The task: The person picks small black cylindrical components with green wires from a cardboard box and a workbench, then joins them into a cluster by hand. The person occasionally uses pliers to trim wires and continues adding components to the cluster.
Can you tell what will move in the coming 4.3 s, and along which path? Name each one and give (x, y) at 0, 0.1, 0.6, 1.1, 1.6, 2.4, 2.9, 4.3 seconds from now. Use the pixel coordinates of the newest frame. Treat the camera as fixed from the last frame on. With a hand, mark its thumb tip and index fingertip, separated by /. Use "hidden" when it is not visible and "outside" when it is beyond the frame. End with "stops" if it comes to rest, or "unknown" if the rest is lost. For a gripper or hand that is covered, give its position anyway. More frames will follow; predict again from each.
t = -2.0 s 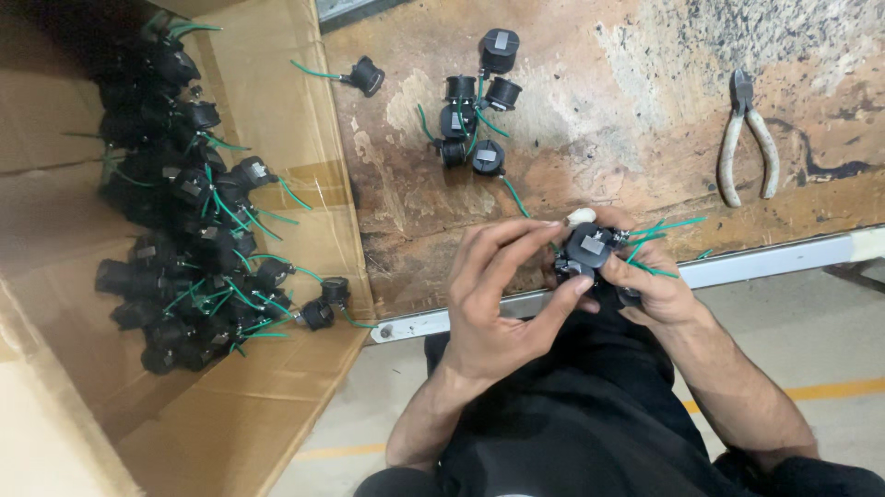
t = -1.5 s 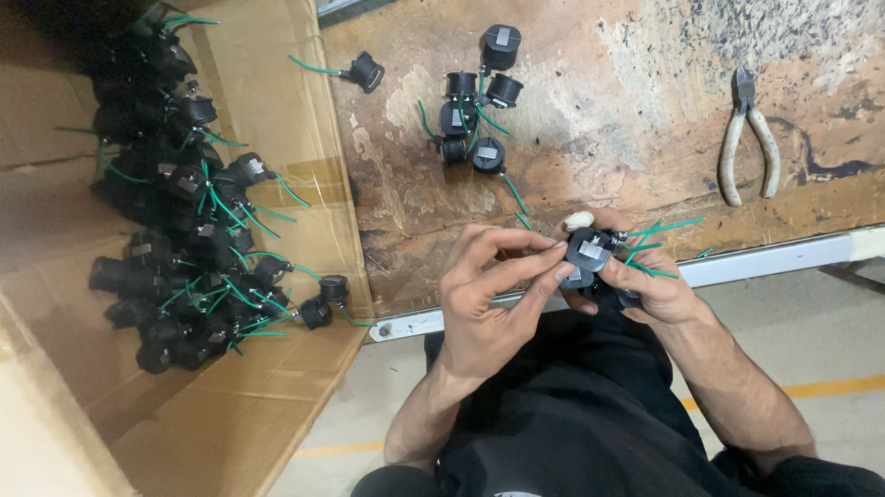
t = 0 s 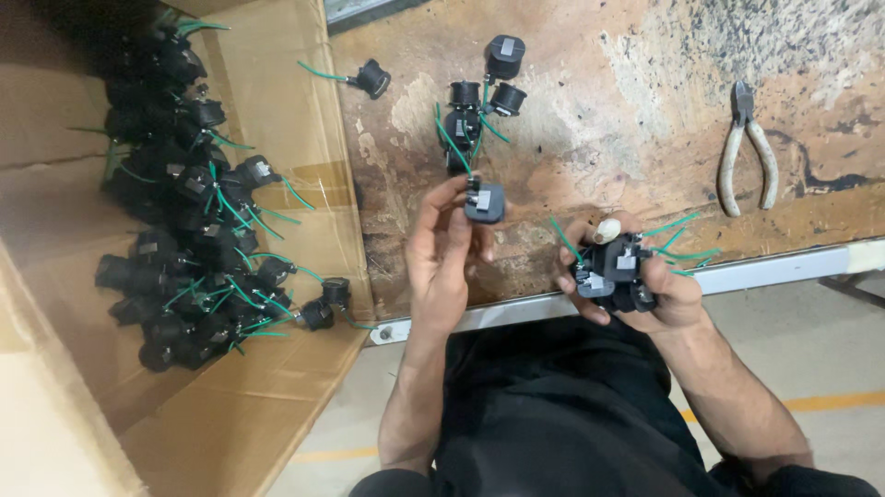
cluster of black components with green wires: (614, 272) (619, 266) (623, 244) (617, 238) (600, 231) stops
black component with green wire: (484, 203) (497, 215) (523, 231) (546, 250) (556, 263) (580, 261) stops
black component with green wire: (458, 159) (458, 159) (458, 159) (458, 159) (458, 159) (456, 158) (465, 185) (547, 223)
left hand: (475, 215)/(475, 178) (479, 224)/(487, 186) (536, 248)/(511, 207) (565, 268)/(524, 231) (582, 274)/(547, 235) (494, 203)/(473, 153) (470, 211)/(461, 193) (542, 250)/(530, 202)
right hand: (660, 268)/(606, 233) (672, 248)/(609, 224) (691, 191)/(613, 201) (685, 194)/(602, 202) (614, 261)/(587, 201) (604, 272)/(593, 204) (606, 267)/(592, 200) (609, 264)/(586, 213)

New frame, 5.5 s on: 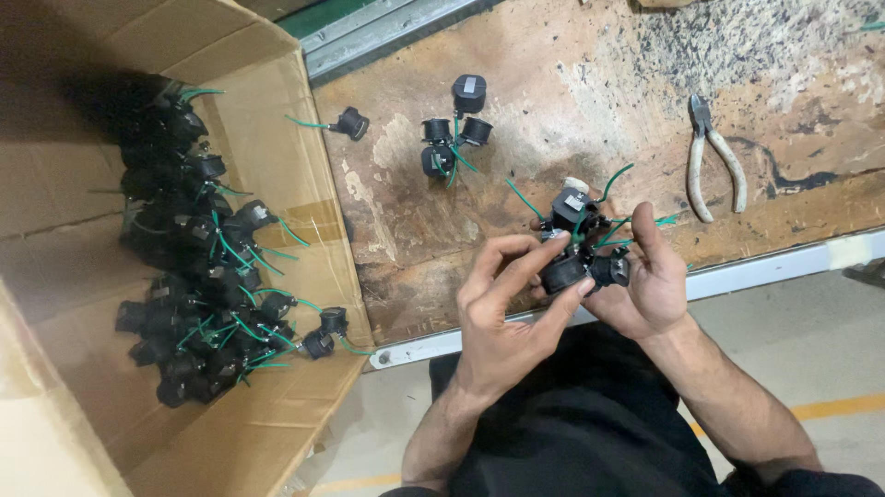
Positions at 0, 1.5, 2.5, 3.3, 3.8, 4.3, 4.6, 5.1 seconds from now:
cluster of black components with green wires: (581, 242) (586, 240) (566, 251) (594, 257) (584, 257) stops
black component with green wire: (563, 273) (602, 236) hidden hidden hidden hidden hidden hidden
black component with green wire: (437, 160) (491, 247) (535, 283) (575, 266) (562, 265) stops
black component with green wire: hidden hidden hidden hidden (506, 216) (514, 219) (512, 223) (529, 248)
left hand: (580, 285)/(560, 238) (508, 264)/(437, 206) (592, 289)/(522, 209) (533, 242)/(524, 175) (508, 237)/(487, 211) (523, 250)/(486, 200) (519, 245)/(499, 209) (525, 261)/(524, 230)
right hand: (650, 203)/(571, 198) (651, 204)/(566, 198) (616, 270)/(556, 214) (642, 268)/(603, 197) (621, 275)/(587, 196) (624, 269)/(589, 194) (625, 266)/(586, 194) (629, 263)/(590, 195)

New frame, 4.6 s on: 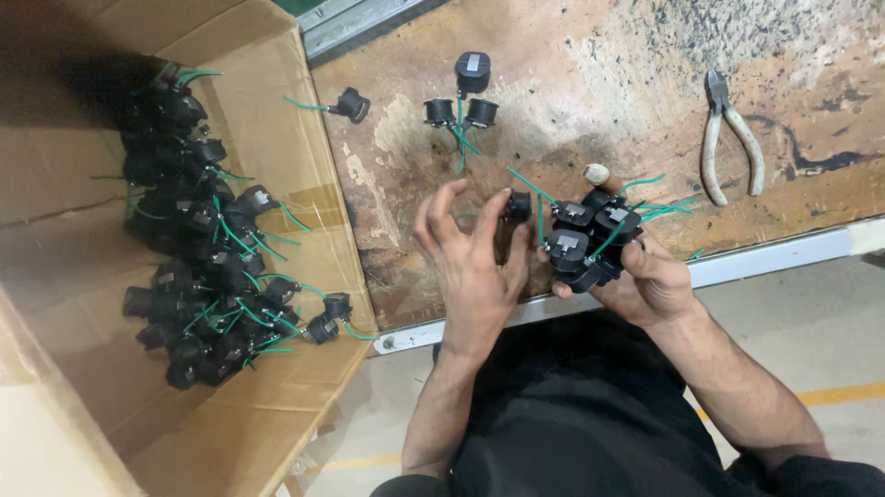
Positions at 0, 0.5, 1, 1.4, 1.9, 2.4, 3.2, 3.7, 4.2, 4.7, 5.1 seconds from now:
black component with green wire: (517, 207) (534, 233) (540, 232) (528, 231) (520, 234) (520, 243) (527, 246) (551, 249) (579, 186) stops
black component with green wire: (481, 112) (481, 112) (481, 112) (481, 112) (481, 112) (481, 112) (481, 112) (481, 112) (481, 112) (481, 112) (512, 190)
black component with green wire: (438, 112) (438, 112) (438, 112) (438, 112) (438, 112) (438, 112) (438, 112) (438, 112) (438, 112) (438, 112) (466, 189)
left hand: (524, 230)/(503, 193) (529, 247)/(528, 214) (541, 252)/(509, 211) (533, 251)/(506, 212) (530, 253)/(512, 218) (536, 257)/(501, 229) (545, 259)/(517, 226) (561, 266)/(507, 258) (560, 253)/(543, 255) (489, 176)/(487, 121) (522, 209)/(509, 165)
right hand: (634, 251)/(595, 177) (638, 248)/(598, 177) (634, 248)/(594, 180) (636, 248)/(593, 176) (635, 248)/(594, 176) (636, 244)/(599, 179) (635, 242)/(596, 182) (643, 234)/(588, 180) stops

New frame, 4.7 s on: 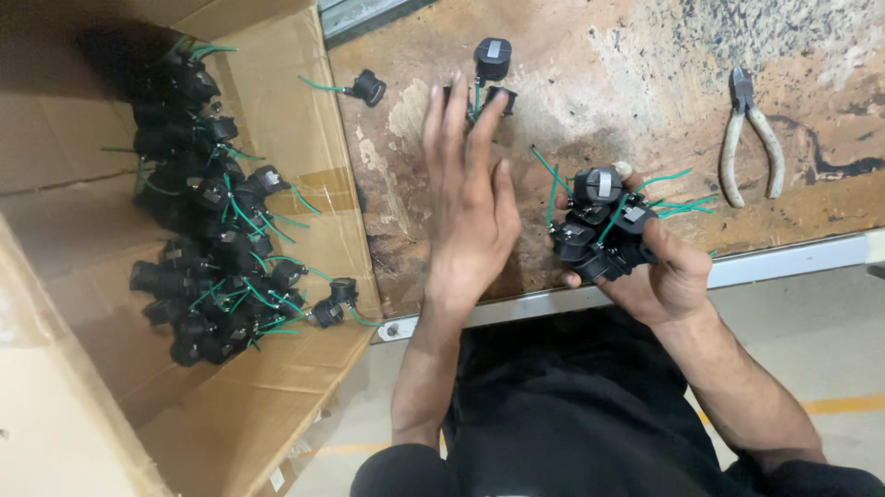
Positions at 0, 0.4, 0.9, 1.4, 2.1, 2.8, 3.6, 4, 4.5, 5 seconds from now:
black component with green wire: (501, 101) (527, 183) (487, 225) (498, 204) (513, 225) (516, 236) (533, 256) (626, 264) (623, 240) (623, 240)
black component with green wire: (454, 99) (480, 180) (465, 181) (465, 181) (465, 181) (465, 181) (465, 181) (465, 181) (465, 181) (479, 203)
left hand: (505, 167)/(507, 110) (536, 202)/(525, 157) (516, 227)/(465, 207) (511, 234)/(480, 185) (527, 243)/(488, 217) (538, 250)/(491, 223) (550, 259)/(522, 224) (608, 284)/(611, 245) (516, 241)/(536, 209) (482, 210)/(482, 183)
right hand: (662, 227)/(626, 176) (664, 228)/(628, 176) (686, 221)/(609, 184) (683, 211)/(610, 182) (679, 214)/(600, 174) (677, 216)/(598, 175) (675, 224)/(597, 185) (681, 223)/(615, 185) (667, 247)/(598, 193) (663, 244)/(590, 187)

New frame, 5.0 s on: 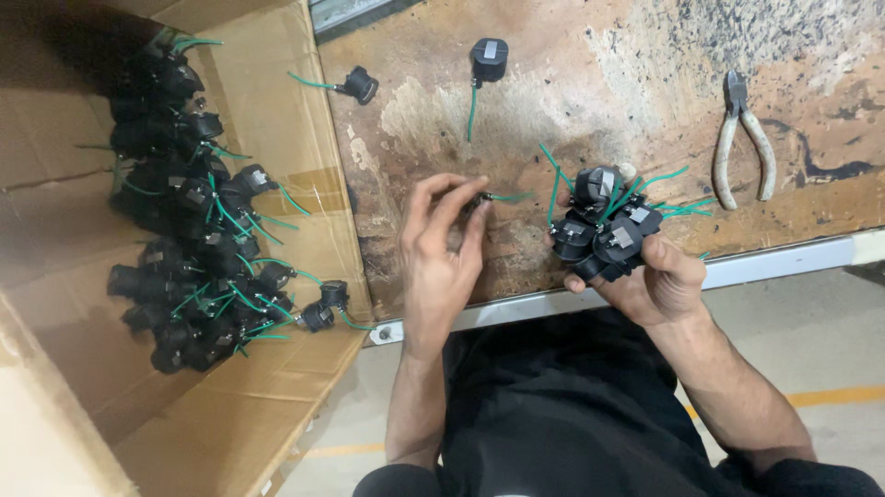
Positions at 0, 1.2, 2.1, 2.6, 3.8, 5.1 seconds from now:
black component with green wire: (474, 204) (522, 248) (525, 249) (598, 223) hidden hidden
black component with green wire: (488, 59) (488, 59) (488, 59) (488, 59) (532, 177) (533, 235)
black component with green wire: (359, 86) (359, 86) (359, 86) (359, 86) (478, 165) (457, 207)
left hand: (476, 211)/(477, 184) (554, 269)/(511, 219) (552, 258)/(531, 217) (600, 273)/(565, 201) (548, 189)/(515, 155) (563, 254)/(527, 201)
right hand: (658, 246)/(584, 188) (655, 250)/(594, 181) (650, 249)/(594, 182) (667, 217)/(592, 185) (675, 224)/(590, 177) (678, 223)/(605, 181)

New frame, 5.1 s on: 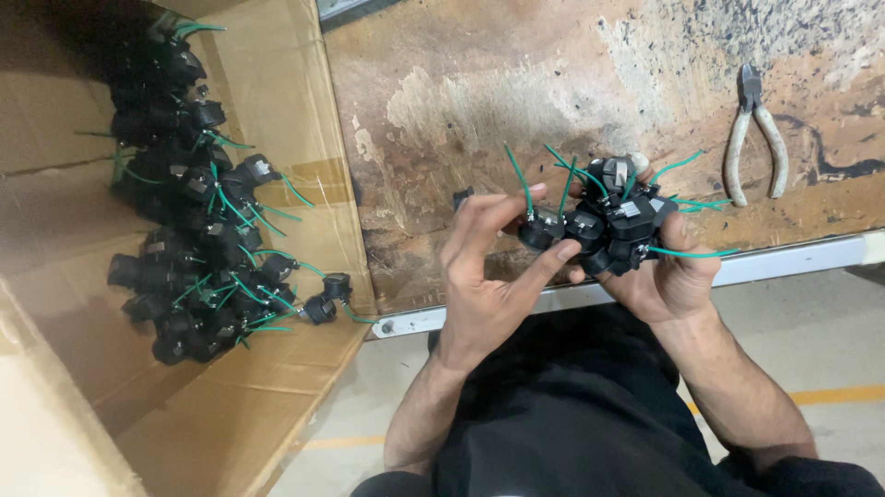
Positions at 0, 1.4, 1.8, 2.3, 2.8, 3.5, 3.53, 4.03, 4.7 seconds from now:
cluster of black components with green wires: (615, 218) (610, 217) (611, 214) (612, 210) (613, 208) (589, 211) (589, 208) (585, 200) outside
black component with green wire: (541, 229) (569, 213) (572, 202) (576, 197) (578, 194) hidden hidden hidden hidden
black component with green wire: (463, 200) (463, 200) (485, 205) (510, 211) (527, 234) (552, 260) (557, 261) (569, 256) (624, 380)
left hand: (570, 249)/(534, 194) (553, 242)/(535, 198) (462, 239)/(473, 180) (511, 233)/(496, 181) (541, 255)/(517, 207) (591, 272)/(538, 228) (591, 274)/(539, 227) (590, 273)/(543, 221) (649, 383)/(640, 365)
right hand: (687, 219)/(612, 175) (721, 204)/(610, 170) (730, 199)/(642, 178) (732, 200)/(639, 170) (734, 201)/(625, 162) (706, 205)/(607, 158) (704, 204)/(606, 159) (685, 188)/(607, 159) outside

